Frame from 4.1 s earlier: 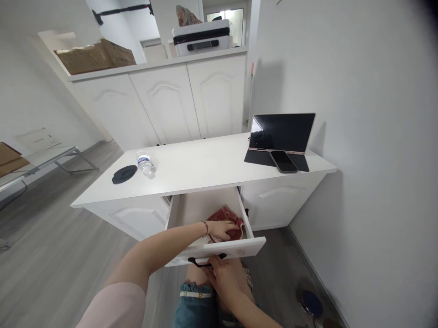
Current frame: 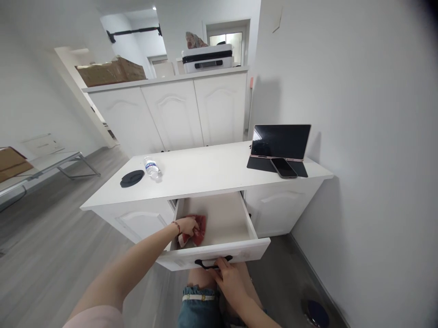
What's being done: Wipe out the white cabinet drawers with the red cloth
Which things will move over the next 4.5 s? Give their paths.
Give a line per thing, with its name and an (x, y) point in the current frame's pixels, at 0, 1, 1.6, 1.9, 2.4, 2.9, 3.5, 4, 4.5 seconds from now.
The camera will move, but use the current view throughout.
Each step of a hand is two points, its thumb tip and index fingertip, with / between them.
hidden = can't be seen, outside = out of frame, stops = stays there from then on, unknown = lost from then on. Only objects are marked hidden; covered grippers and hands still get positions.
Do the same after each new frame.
red cloth with cream trim: (194, 230) (208, 234) (229, 227) (231, 226) (228, 225) (225, 224) (140, 243) (167, 266) (195, 254)
left hand: (192, 236)/(199, 233) (202, 251)/(218, 246) (228, 242)/(239, 232) (226, 241)/(239, 230) (228, 242)/(234, 225) (221, 228)/(226, 223) (134, 247)/(132, 237) (174, 278)/(171, 271) (199, 268)/(201, 258)
right hand: (216, 269)/(213, 267) (216, 269)/(213, 266) (216, 269)/(213, 266) (216, 270)/(213, 265) (216, 269)/(213, 266) (216, 268)/(213, 266) (231, 273)/(224, 265) (266, 247)/(259, 236) (266, 242)/(262, 238)

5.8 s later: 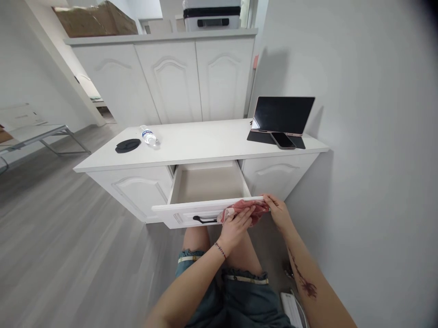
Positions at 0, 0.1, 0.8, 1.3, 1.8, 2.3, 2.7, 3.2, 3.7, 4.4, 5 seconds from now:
red cloth with cream trim: (245, 210) (245, 213) (238, 220) (216, 225) (181, 225) (174, 221) (186, 211) (204, 211) (220, 208) (243, 206) (209, 209)
left hand: (247, 225)/(251, 219) (248, 226)/(253, 220) (235, 231)/(242, 225) (209, 233)/(219, 224) (175, 235)/(190, 228) (173, 231)/(179, 227) (191, 225)/(194, 217) (208, 226)/(212, 214) (220, 223)/(227, 213) (245, 222)/(251, 213) (213, 225)/(216, 216)

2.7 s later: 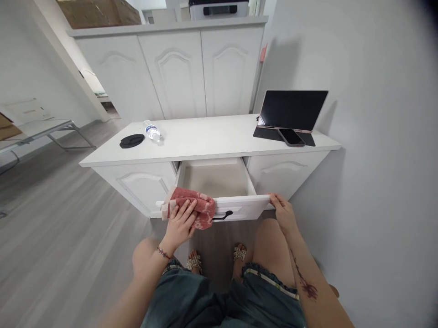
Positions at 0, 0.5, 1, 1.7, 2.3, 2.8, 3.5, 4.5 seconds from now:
red cloth with cream trim: (191, 208) (209, 208) (225, 205) (248, 204) (214, 206) (173, 210) (184, 221) (211, 214)
white drawer with black handle: (215, 209) (215, 209) (215, 209) (216, 209) (215, 209) (215, 209) (216, 207) (212, 189)
left hand: (196, 222)/(198, 214) (212, 223)/(216, 212) (224, 221)/(232, 211) (251, 220)/(257, 212) (217, 222)/(221, 213) (183, 222)/(183, 213) (193, 226)/(191, 217) (209, 220)/(208, 209)
right hand: (272, 195)/(264, 195) (272, 196)/(264, 195) (272, 195)/(264, 196) (272, 195)/(266, 197) (272, 194)/(266, 197) (270, 198)/(273, 193) (218, 219)/(214, 215) (213, 196)/(213, 196)

